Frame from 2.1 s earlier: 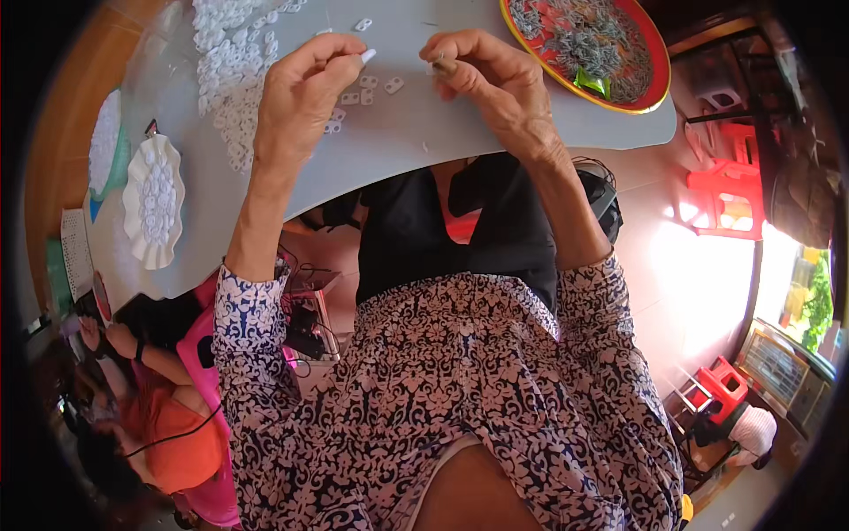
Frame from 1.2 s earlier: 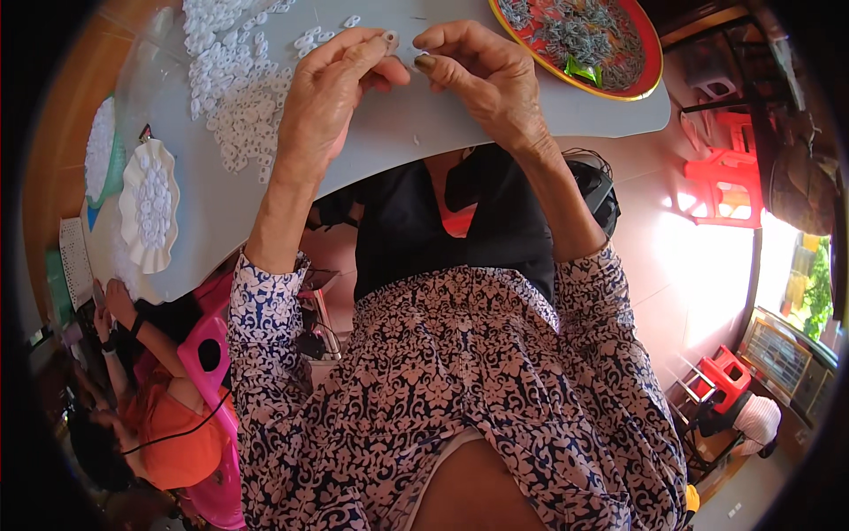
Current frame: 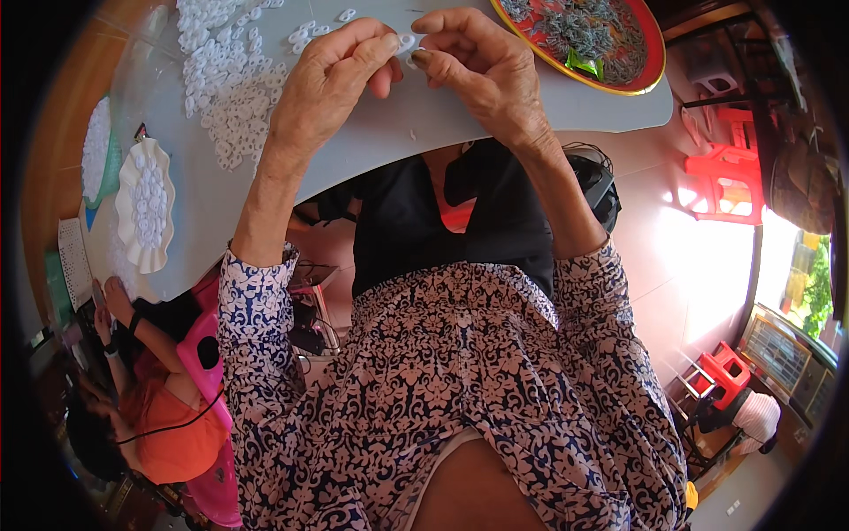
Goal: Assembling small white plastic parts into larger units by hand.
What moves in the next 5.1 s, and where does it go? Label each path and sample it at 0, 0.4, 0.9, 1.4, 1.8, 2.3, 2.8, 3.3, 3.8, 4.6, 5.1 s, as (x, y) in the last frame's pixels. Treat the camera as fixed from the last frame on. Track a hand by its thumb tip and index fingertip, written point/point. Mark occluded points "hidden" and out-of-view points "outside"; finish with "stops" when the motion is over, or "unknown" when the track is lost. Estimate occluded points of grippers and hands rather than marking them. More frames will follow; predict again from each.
white oval plastic cap: (405, 42) (408, 39) (404, 49) (408, 57) (414, 62) (417, 68) (419, 68) (422, 52) (423, 57) (429, 63) (430, 75)
white two-hole plastic plate: (415, 52) (411, 49) (406, 64) (406, 72) (411, 72) (415, 75) (418, 75) (421, 64) (422, 69) (427, 70) (430, 81)
left hand: (391, 38)/(395, 59) (399, 38)/(403, 64) (389, 45)/(392, 72) (390, 49)/(395, 71) (389, 51)/(392, 79) (400, 57)/(395, 92) (402, 57)/(399, 91) (405, 49)/(410, 66) (408, 47)/(408, 70) (413, 50)/(417, 73) (413, 58)/(411, 91)
right hand: (427, 57)/(420, 33) (425, 54)/(417, 29) (406, 84)/(401, 36) (398, 91)/(405, 52) (397, 91)/(413, 60) (405, 91)/(420, 66) (408, 93)/(420, 62) (429, 66)/(427, 35) (415, 81)/(415, 49) (421, 85)/(429, 62) (422, 93)/(432, 76)

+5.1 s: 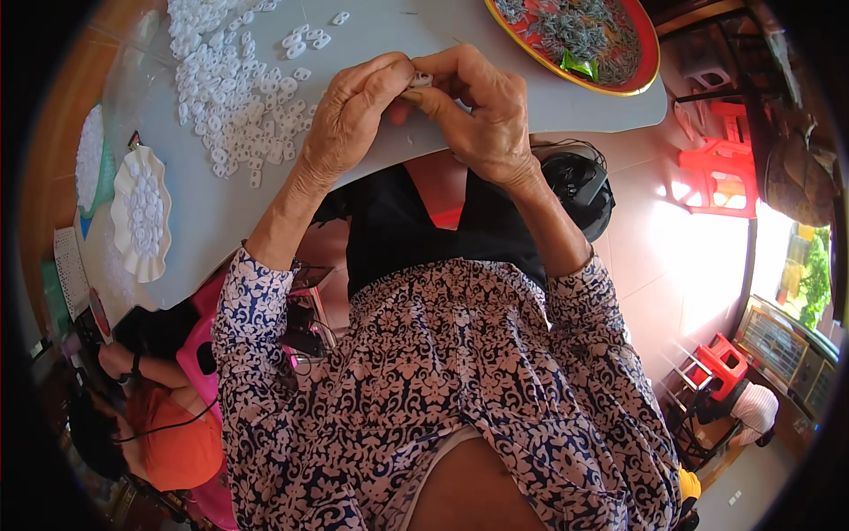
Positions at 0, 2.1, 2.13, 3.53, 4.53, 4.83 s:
white two-hole plastic plate: hidden hidden hidden (363, 61) (374, 75) (377, 76)
left hand: (403, 60)/(402, 93) (428, 96)/(428, 103) (420, 98)/(422, 106) (339, 59)/(363, 64) (363, 76)/(378, 76) (366, 76)/(381, 78)

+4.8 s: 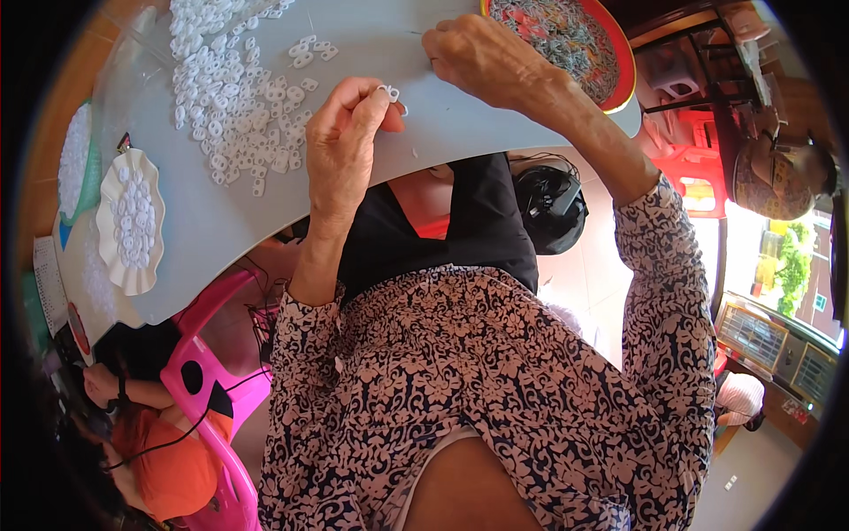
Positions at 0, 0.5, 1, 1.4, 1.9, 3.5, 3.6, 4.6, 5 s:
white two-hole plastic plate: (390, 93) (375, 87) (287, 83) (310, 97) (388, 107) (402, 93) (402, 92) (349, 94) (354, 95)
thin metal pin: hidden hidden hidden hidden (396, 85) (396, 86) (395, 85) (353, 86) hidden
left hand: (381, 91)/(393, 94) (368, 87)/(380, 92) (278, 89)/(296, 83) (299, 99)/(318, 98) (378, 107)/(386, 111) (403, 92)/(404, 98) (402, 93)/(403, 99) (341, 98)/(349, 92) (346, 97)/(358, 96)
right hand: (442, 57)/(451, 57) (415, 58)/(412, 58) (383, 80)/(376, 74) (379, 84)/(376, 83) (405, 82)/(400, 79) (401, 76)/(401, 81) (399, 76)/(401, 80) (383, 59)/(382, 51) (369, 73)/(366, 72)

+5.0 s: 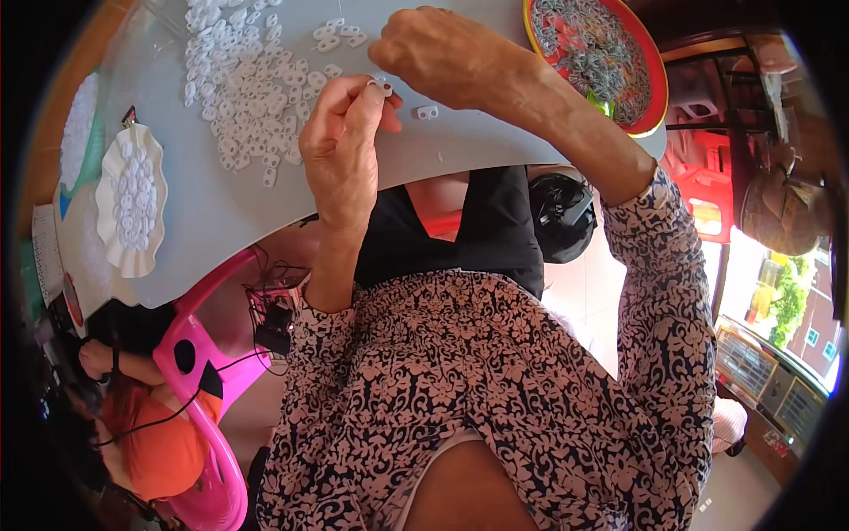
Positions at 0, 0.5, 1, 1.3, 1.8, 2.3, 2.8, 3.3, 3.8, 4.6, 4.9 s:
white two-hole plastic plate: (382, 88) (423, 103) (431, 103) (433, 100) (436, 101) (436, 101) (439, 104) (435, 104) (446, 108) (401, 102) (411, 103)
thin metal pin: hidden (428, 86) (435, 90) (433, 89) (437, 89) (436, 89) (435, 95) (439, 92) (443, 95) (456, 29) hidden
left hand: (374, 89)/(386, 89) (416, 102)/(420, 107) (425, 103)/(426, 108) (428, 98)/(430, 102) (432, 99)/(433, 98) (433, 101)/(434, 99) (438, 103)/(435, 107) (433, 104)/(433, 108) (445, 106)/(444, 110) (388, 97)/(401, 106) (398, 100)/(407, 108)
right hand: (398, 63)/(395, 62) (443, 82)/(432, 84) (449, 89)/(436, 67) (448, 86)/(437, 60) (450, 83)/(441, 60) (450, 84)/(438, 64) (444, 90)/(438, 91) (451, 85)/(443, 94) (453, 88)/(446, 100) (475, 36)/(474, 40) (458, 21)/(457, 15)

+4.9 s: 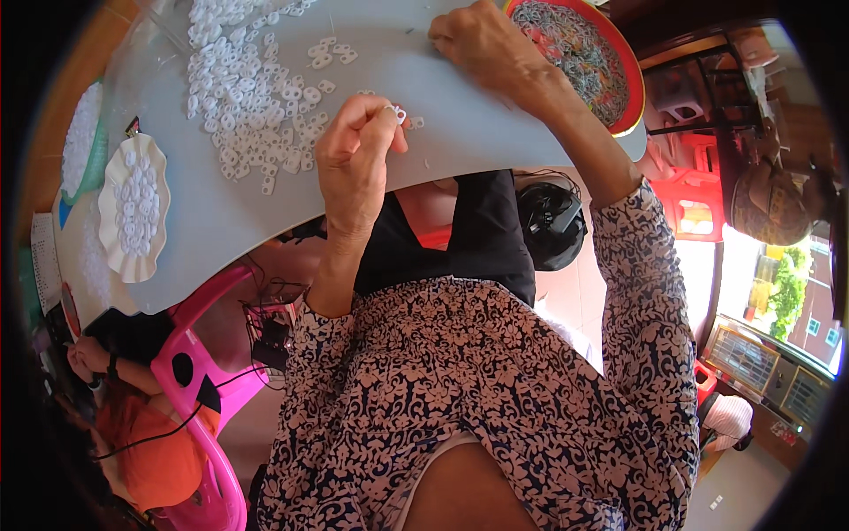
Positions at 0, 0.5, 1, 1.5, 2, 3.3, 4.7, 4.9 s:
white two-hole plastic plate: (398, 114) (411, 118) (415, 116) (417, 114) (424, 118) (420, 111) (443, 97) (442, 95)
left hand: (386, 112)/(395, 119) (403, 116)/(408, 121) (407, 116)/(409, 120) (413, 113)/(414, 117) (421, 116)/(421, 120) (415, 111)/(419, 113) (302, 62)/(309, 44) (307, 64)/(317, 48)
right hand: (442, 37)/(440, 31) (419, 70)/(416, 69) (430, 101)/(418, 86) (433, 94)/(425, 78) (432, 103)/(427, 108) (423, 97)/(418, 106) (449, 94)/(442, 93) (449, 96)/(443, 94)

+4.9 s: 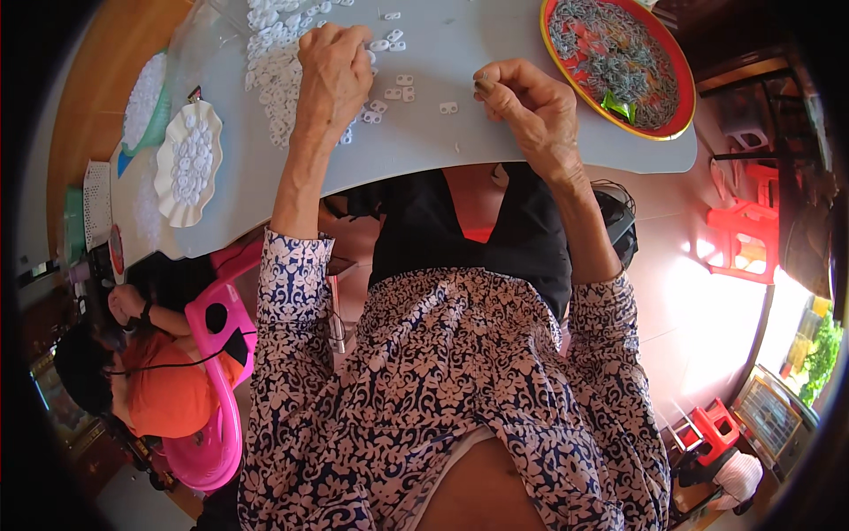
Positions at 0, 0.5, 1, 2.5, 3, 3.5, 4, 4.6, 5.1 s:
white two-hole plastic plate: (478, 85) (479, 87) (477, 90) (499, 67) (474, 81) (465, 92) stops
white oval plastic cap: hidden hidden (372, 62) (465, 70) (454, 58) (468, 70) stops
left hand: (357, 51)/(366, 36) (362, 58)/(371, 48) (360, 68)/(367, 57) (461, 72)/(463, 65) (439, 58)/(445, 50) (449, 62)/(456, 57) (456, 65)/(459, 60) stops
right hand: (484, 85)/(480, 84) (483, 89)/(481, 88) (480, 90)/(478, 88) (500, 74)/(487, 68) (471, 90)/(469, 93) (460, 104)/(467, 112) stops

